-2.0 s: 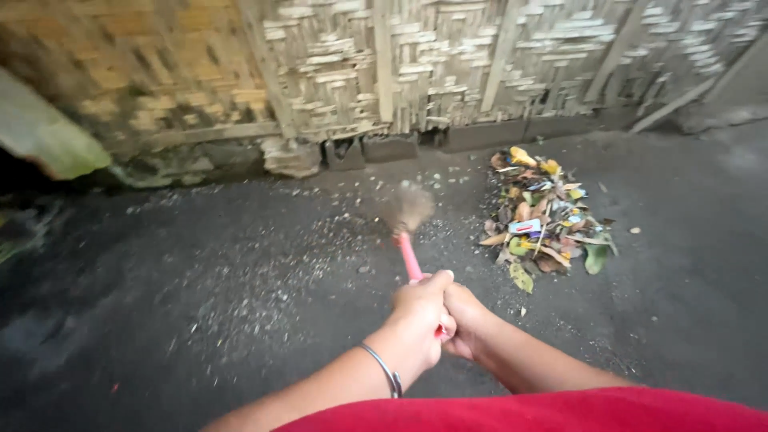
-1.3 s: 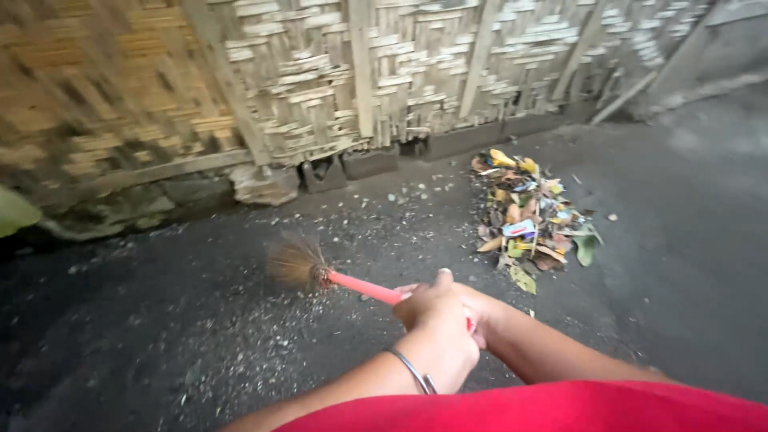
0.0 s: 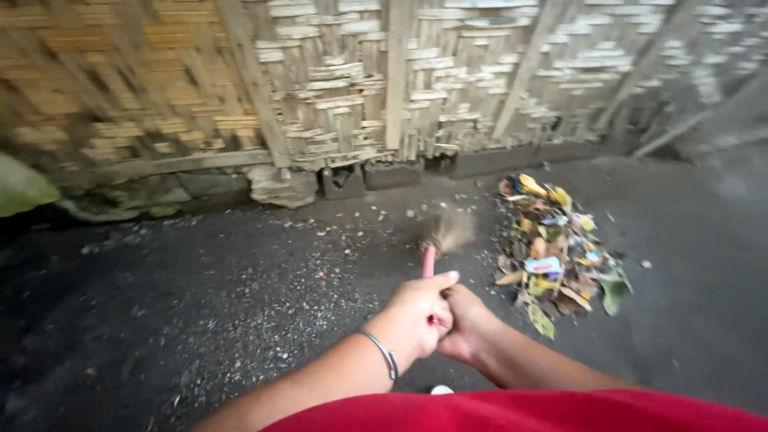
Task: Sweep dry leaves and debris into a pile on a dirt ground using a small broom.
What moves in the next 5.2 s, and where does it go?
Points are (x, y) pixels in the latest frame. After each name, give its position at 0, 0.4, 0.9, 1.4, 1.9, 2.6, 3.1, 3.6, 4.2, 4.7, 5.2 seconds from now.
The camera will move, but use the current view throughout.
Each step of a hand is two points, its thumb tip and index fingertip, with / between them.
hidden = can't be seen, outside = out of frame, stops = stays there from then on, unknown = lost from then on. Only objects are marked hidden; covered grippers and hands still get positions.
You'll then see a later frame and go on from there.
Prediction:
small stick broom with pink handle: (430, 254) (351, 255) (456, 209) (384, 231) (456, 217) (377, 222) (376, 242) (367, 231) (175, 404) (256, 397) outside
left hand: (451, 273)/(443, 285) (396, 245)/(413, 260) (500, 222)/(489, 239) (461, 220)/(464, 240) (476, 225)/(468, 237) (441, 222)/(442, 239) (401, 243)/(403, 253) (412, 240)/(410, 252) (226, 383)/(236, 403) (253, 426)/outside outside
right hand: (429, 280)/(410, 291) (392, 260)/(386, 278) (478, 238)/(460, 254) (440, 236)/(429, 249) (460, 241)/(449, 250) (429, 248)/(419, 256) (391, 267)/(390, 275) (393, 264)/(384, 273) (215, 414)/outside (242, 428)/outside outside

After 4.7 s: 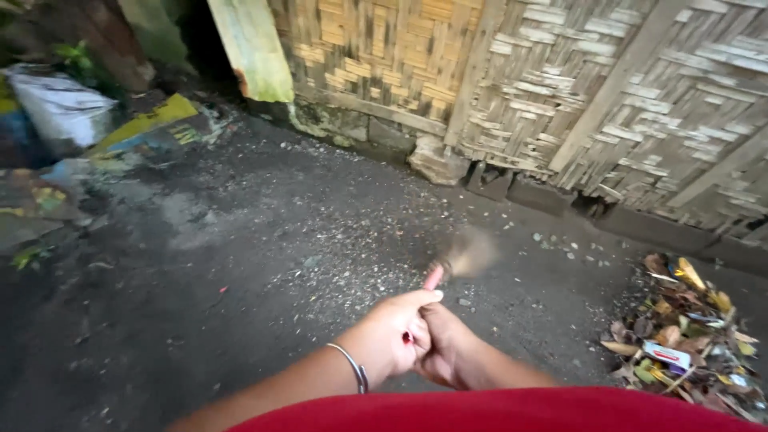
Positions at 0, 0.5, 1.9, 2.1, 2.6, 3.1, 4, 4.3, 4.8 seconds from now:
small stick broom with pink handle: (436, 275) (336, 308) (162, 359) (192, 346) (180, 364) (185, 376) (190, 386) (183, 380) (229, 334)
left hand: (434, 290)/(427, 296) (391, 323)/(402, 342) (194, 418)/(188, 422) (215, 425)/(208, 423) (194, 396)/(193, 405) outside outside (190, 412)/(187, 395) (262, 382)/(252, 410)
right hand: (408, 295)/(393, 310) (369, 324)/(348, 370) (185, 399)/(176, 421) (193, 401)/(182, 423) (189, 409)/(192, 420) (149, 420)/outside (169, 426)/outside (177, 414)/(180, 431) (199, 395)/(178, 415)

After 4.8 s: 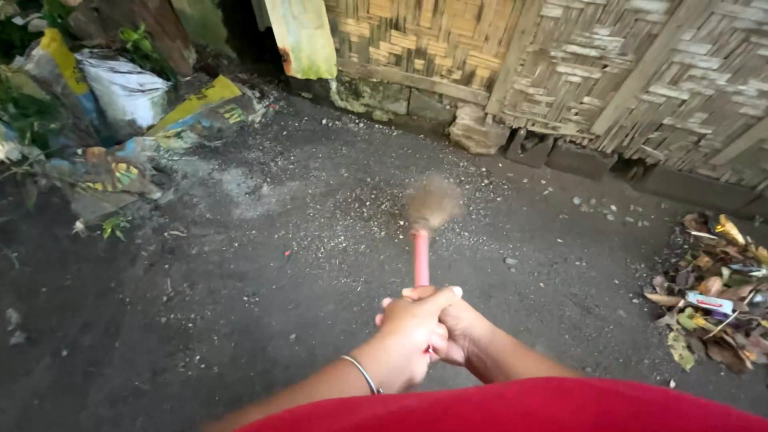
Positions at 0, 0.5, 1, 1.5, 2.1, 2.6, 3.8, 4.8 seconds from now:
small stick broom with pink handle: (421, 242) (455, 240) (524, 201) (470, 215) (532, 233) (418, 226) (254, 244) (301, 268)
left hand: (448, 284)/(439, 307) (484, 256)/(479, 282) (544, 236)/(542, 251) (505, 222)/(506, 231) (524, 243)/(524, 254) (463, 263)/(461, 282) (290, 305)/(284, 316) (293, 327)/(292, 338)
right hand: (407, 289)/(393, 304) (450, 275)/(452, 296) (501, 241)/(505, 264) (469, 246)/(476, 264) (483, 257)/(486, 270) (414, 274)/(428, 297) (254, 310)/(261, 330) (278, 315)/(276, 337)

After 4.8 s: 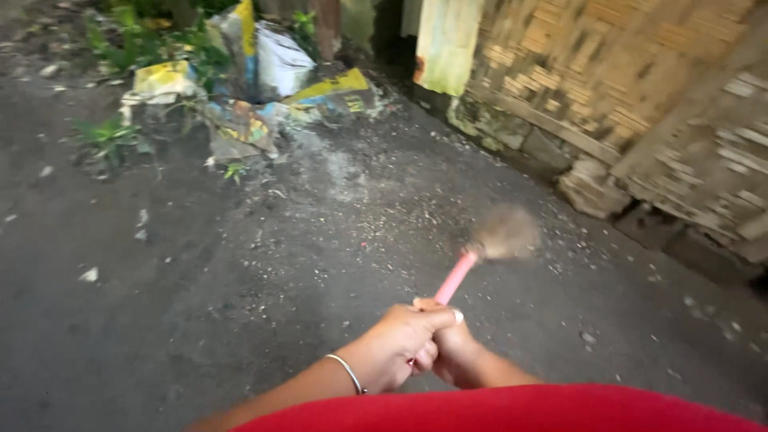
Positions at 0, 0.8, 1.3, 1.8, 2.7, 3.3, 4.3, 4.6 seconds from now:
small stick broom with pink handle: (464, 264) (573, 390) outside outside (348, 306) (368, 359) (530, 334) (575, 294)
left hand: (454, 315)/(445, 324) outside outside outside (399, 402)/(396, 422) (364, 382)/(370, 406) (539, 348)/(546, 368) (642, 347)/(644, 365)
right hand: (420, 299)/(416, 318) outside outside outside (383, 414)/(366, 416) (357, 402)/(346, 405) (531, 369)/(520, 370) (618, 358)/(602, 355)

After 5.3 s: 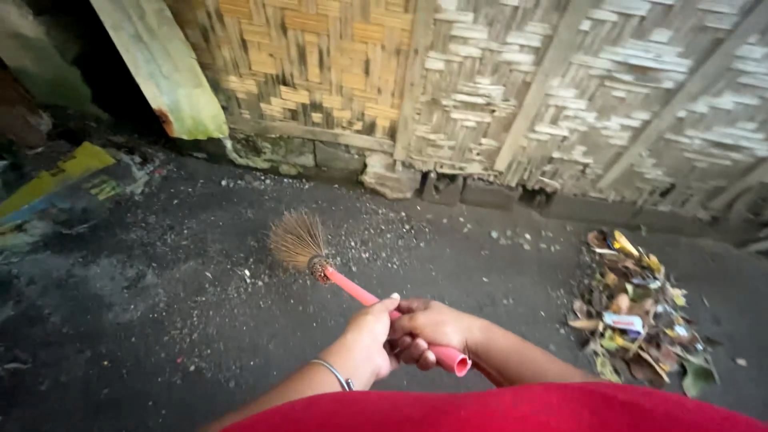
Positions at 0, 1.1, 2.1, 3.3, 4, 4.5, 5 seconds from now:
small stick broom with pink handle: (338, 278) (416, 192) (433, 208) (452, 203) (432, 210) (442, 216) (459, 226)
left hand: (393, 298)/(403, 316) (439, 192)/(433, 197) (433, 209)/(433, 211) (480, 213)/(494, 219) (473, 221)/(489, 216) (489, 216)/(500, 206) (478, 235)/(491, 234)
right hand: (392, 335)/(379, 320) (444, 194)/(454, 195) (458, 219)/(460, 221) (477, 221)/(483, 229) (472, 230)/(457, 237) (488, 226)/(476, 228) (481, 242)/(476, 251)

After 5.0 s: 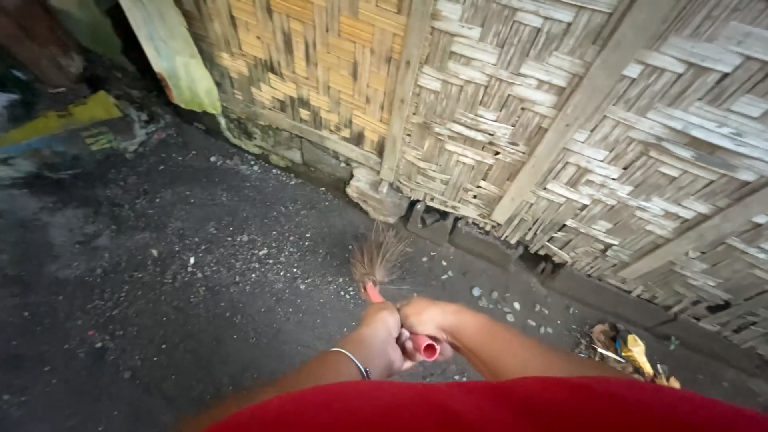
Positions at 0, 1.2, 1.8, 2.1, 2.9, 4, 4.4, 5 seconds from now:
small stick broom with pink handle: (373, 293) (363, 396) (463, 373) (424, 401) (532, 356) (578, 342) (609, 431) outside
left hand: (395, 311)/(406, 316) (395, 409)/(400, 424) (473, 419)/(485, 430) (472, 415)/(491, 420) (487, 398)/(489, 393) (543, 396)/(543, 391) outside outside
right hand: (393, 321)/(385, 331) (380, 424)/(369, 431) outside/(461, 430) outside (542, 384)/(536, 378) (606, 365)/(618, 371) outside/(600, 422) outside

